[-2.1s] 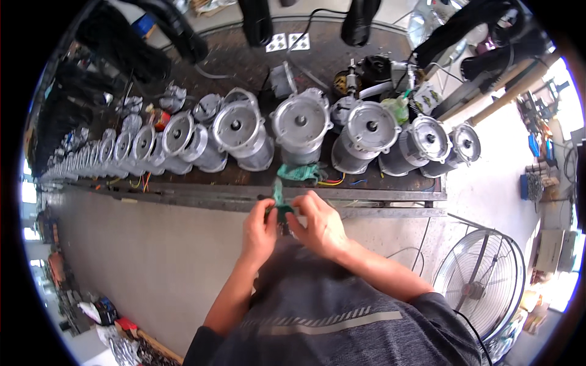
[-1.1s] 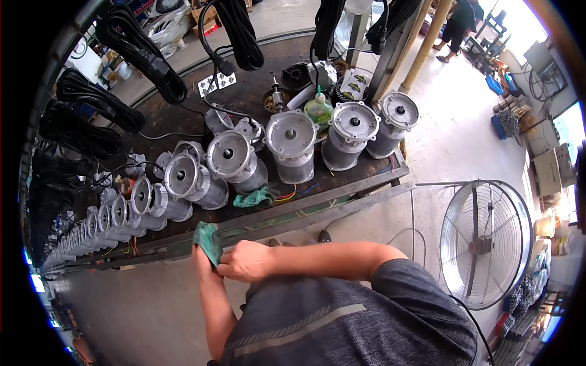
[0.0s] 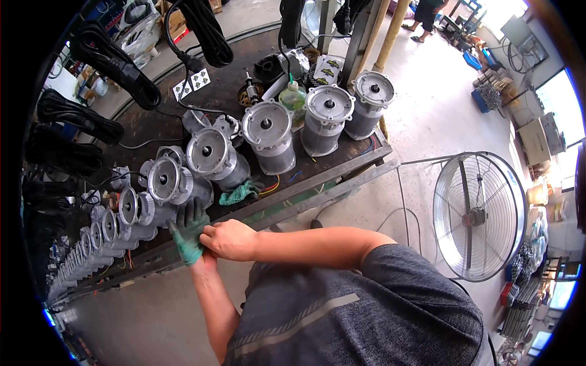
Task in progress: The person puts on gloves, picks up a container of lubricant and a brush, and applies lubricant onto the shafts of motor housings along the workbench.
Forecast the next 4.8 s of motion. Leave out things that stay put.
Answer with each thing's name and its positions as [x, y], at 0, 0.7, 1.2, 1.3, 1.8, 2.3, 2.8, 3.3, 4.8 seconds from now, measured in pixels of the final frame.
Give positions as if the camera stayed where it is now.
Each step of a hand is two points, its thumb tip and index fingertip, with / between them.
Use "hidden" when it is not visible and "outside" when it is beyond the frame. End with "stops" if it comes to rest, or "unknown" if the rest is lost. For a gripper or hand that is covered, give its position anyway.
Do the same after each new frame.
left hand: [170, 221]/[182, 203] [211, 231]/[204, 231] [219, 235]/[221, 232] [196, 248]/[207, 238] [218, 276]/[221, 271] [182, 286]/[176, 288] [166, 329]/[163, 324] [137, 314]/[135, 312] [114, 317]/[110, 311]
right hand: [215, 253]/[213, 243] [216, 268]/[217, 258] [222, 282]/[223, 278] [218, 273]/[217, 267] [222, 215]/[220, 208] [192, 286]/[183, 282] [170, 317]/[168, 311] [126, 291]/[131, 301] [73, 299]/[82, 324]

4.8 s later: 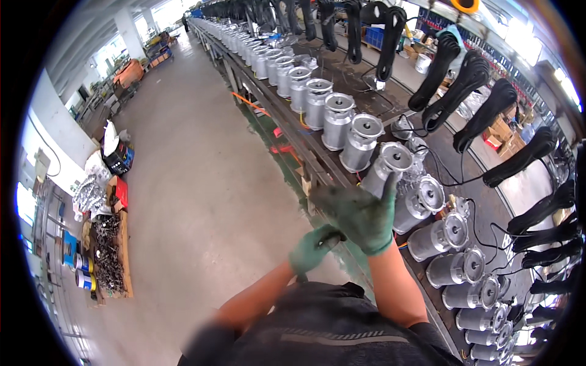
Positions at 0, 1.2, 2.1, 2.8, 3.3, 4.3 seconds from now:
red-labelled plastic lubricant container: [446, 213] [446, 213] [442, 213] [458, 213] [484, 208] [215, 196]
wooden-handled brush: [451, 201] [451, 201] [451, 201] [465, 200] [488, 191] [207, 179]
left hand: [337, 244]/[342, 231] [362, 217]/[366, 215] [278, 299]/[278, 299] [286, 286]/[286, 285] [303, 260]/[304, 253] [229, 208]/[221, 188]
right hand: [397, 179]/[339, 188] [412, 214]/[380, 218] [439, 223]/[451, 210] [456, 225]/[465, 208] [484, 225]/[495, 197] [225, 196]/[222, 178]

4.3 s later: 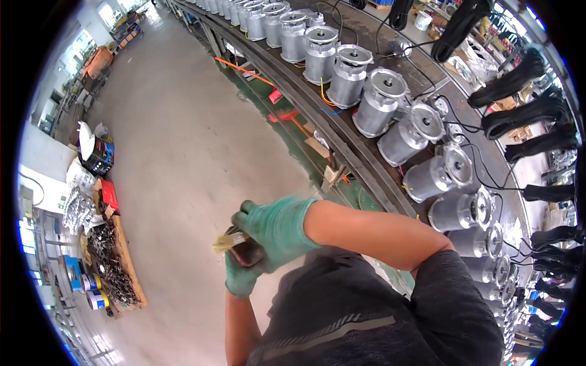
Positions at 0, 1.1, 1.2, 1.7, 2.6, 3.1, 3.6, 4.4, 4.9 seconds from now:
red-labelled plastic lubricant container: [245, 249] [128, 88] [126, 83] [120, 60] [121, 41] [127, 29] [129, 20] [131, 17] [132, 14]
wooden-handled brush: [233, 241] hidden hidden hidden hidden hidden hidden [160, 13] [158, 11]
left hand: [267, 258]/[245, 227] [131, 106]/[133, 97] [135, 98]/[134, 94] [129, 70]/[125, 70] [125, 48]/[122, 49] [128, 33]/[126, 38] [132, 24]/[130, 26] [132, 20]/[131, 23] [134, 17]/[132, 18]
right hand: [268, 260]/[251, 225] [290, 177]/[289, 178] [275, 166]/[275, 168] [225, 109]/[231, 109] [195, 51]/[196, 53] [177, 35]/[178, 36] [177, 25]/[178, 26] [160, 15]/[162, 15] [168, 16]/[170, 17]

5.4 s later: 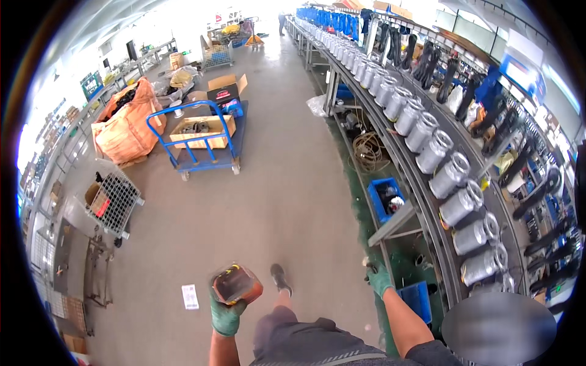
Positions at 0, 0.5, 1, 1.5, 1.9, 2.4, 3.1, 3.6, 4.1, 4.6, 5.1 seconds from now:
red-labelled plastic lubricant container: [235, 285] [251, 122] [258, 72] [267, 52] [271, 43] [281, 37] [287, 29] [287, 28] [288, 27] [288, 27] [293, 27]
wooden-handled brush: [369, 264] [355, 170] [319, 80] [318, 61] [305, 45] [311, 37] [306, 30] [303, 27] [303, 27] [299, 25] [299, 21]
left hand: [245, 300]/[228, 273] [253, 131]/[251, 117] [262, 72]/[255, 71] [268, 53]/[266, 51] [272, 41]/[268, 44] [281, 38]/[281, 37] [288, 28]/[285, 30] [287, 27]/[287, 29] [288, 26]/[288, 27] [287, 28]/[288, 26] [291, 27]/[294, 27]
right hand: [368, 270]/[367, 268] [359, 169]/[357, 169] [321, 80]/[322, 80] [320, 60]/[321, 61] [307, 45]/[307, 45] [312, 36]/[312, 37] [308, 29]/[308, 31] [304, 26]/[304, 27] [303, 27]/[303, 28] [300, 25]/[300, 26] [298, 21]/[299, 21]

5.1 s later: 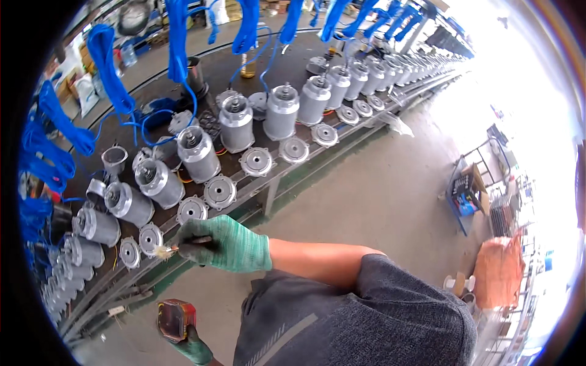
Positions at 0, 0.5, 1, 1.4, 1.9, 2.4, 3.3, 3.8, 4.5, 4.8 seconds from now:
red-labelled plastic lubricant container: [176, 319] [203, 263] [212, 251] [225, 254] [203, 278] [201, 285] [206, 287] [208, 287] [206, 288] [198, 290]
wooden-handled brush: [179, 247] [272, 184] [290, 181] [283, 190] [241, 228] [235, 240] [236, 242] [235, 244] [230, 259] [220, 275]
left hand: [190, 325]/[161, 314] [220, 274]/[184, 255] [226, 258]/[199, 241] [249, 267]/[206, 251] [225, 289]/[186, 276] [223, 295]/[185, 280] [228, 298]/[186, 286] [231, 297]/[187, 287] [231, 298]/[187, 288] [224, 299]/[179, 288]
right hand: [187, 253]/[182, 244] [284, 192]/[276, 181] [304, 190]/[296, 177] [307, 187]/[302, 183] [258, 228]/[256, 220] [253, 241]/[250, 231] [252, 241]/[250, 233] [256, 250]/[253, 231] [251, 269]/[247, 242] [237, 281]/[229, 262]

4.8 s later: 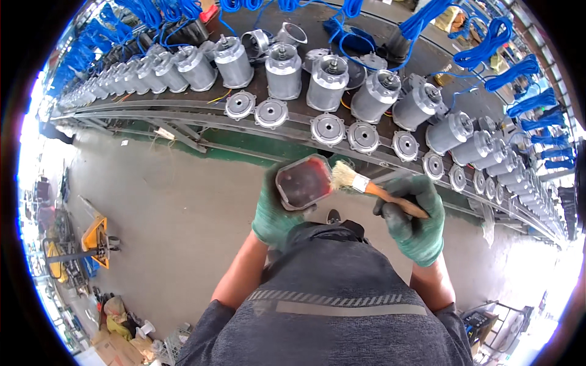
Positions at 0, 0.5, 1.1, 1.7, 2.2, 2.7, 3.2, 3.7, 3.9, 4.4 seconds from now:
red-labelled plastic lubricant container: [305, 182] [305, 187] [299, 189] [270, 174] [237, 133] [199, 110] [181, 94] [167, 98] [163, 101] [159, 102]
wooden-handled brush: [375, 189] [351, 200] [335, 199] [302, 170] [258, 113] [206, 94] [183, 65] [200, 52] [197, 48] [176, 55]
left hand: [317, 210]/[290, 164] [319, 212]/[305, 169] [308, 207]/[304, 173] [285, 192]/[278, 161] [248, 150]/[238, 118] [202, 124]/[194, 102] [181, 108]/[176, 87] [170, 109]/[164, 90] [165, 112]/[159, 95] [162, 113]/[154, 95]
right hand: [386, 207]/[395, 188] [358, 211]/[358, 195] [342, 208]/[343, 197] [315, 177]/[315, 166] [269, 119]/[268, 111] [210, 98]/[213, 91] [184, 64]/[190, 63] [203, 49]/[205, 48] [196, 40]/[202, 44] [189, 59]/[192, 59]

